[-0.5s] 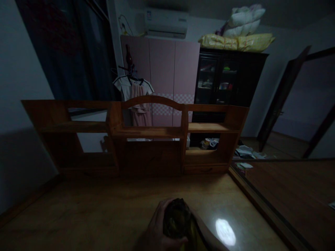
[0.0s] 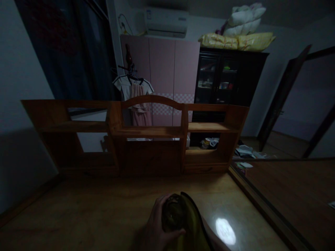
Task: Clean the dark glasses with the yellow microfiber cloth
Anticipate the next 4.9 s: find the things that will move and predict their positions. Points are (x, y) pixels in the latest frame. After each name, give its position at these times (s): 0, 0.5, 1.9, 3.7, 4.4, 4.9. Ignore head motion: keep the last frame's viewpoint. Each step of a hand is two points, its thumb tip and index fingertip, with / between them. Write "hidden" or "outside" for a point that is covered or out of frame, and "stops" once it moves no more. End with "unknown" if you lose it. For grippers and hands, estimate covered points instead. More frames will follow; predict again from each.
yellow and gray microfiber cloth: (192, 230) (190, 226) (187, 208) stops
left hand: (182, 229)/(170, 197) (178, 226)/(171, 197) (174, 223)/(171, 197) (169, 222)/(170, 197) stops

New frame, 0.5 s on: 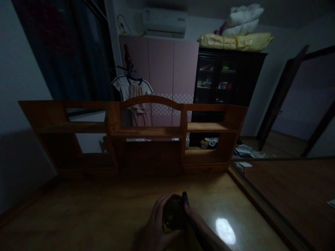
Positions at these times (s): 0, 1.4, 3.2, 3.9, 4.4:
yellow and gray microfiber cloth: (190, 227) (187, 208) stops
left hand: (178, 226)/(170, 197) (174, 224)/(170, 197) (168, 222)/(170, 197) stops
right hand: (184, 204)/(174, 202) (184, 215)/(176, 205) (182, 212)/(178, 206) (181, 212)/(179, 206) (179, 209)/(179, 206)

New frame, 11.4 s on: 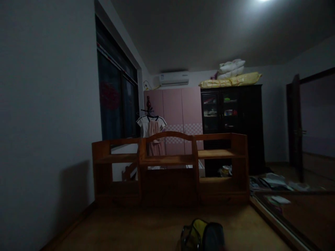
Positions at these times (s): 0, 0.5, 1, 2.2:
dark drinking glass: (189, 238) (189, 238) (187, 238) (144, 238)
yellow and gray microfiber cloth: (207, 236) (207, 248) outside outside

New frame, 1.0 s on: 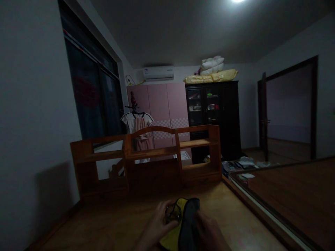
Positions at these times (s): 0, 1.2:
dark drinking glass: (172, 213) (135, 221)
left hand: (177, 225)/(174, 205) (136, 224)/(133, 208)
right hand: (197, 221)/(194, 224) (184, 207)/(190, 208)

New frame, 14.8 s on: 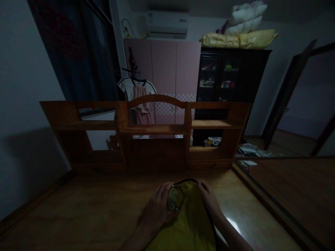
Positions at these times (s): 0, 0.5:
yellow and gray microfiber cloth: (188, 222) (185, 232)
left hand: (176, 207)/(174, 184) (179, 217)/(176, 189)
right hand: (197, 184)/(196, 189) (185, 193)/(182, 195)

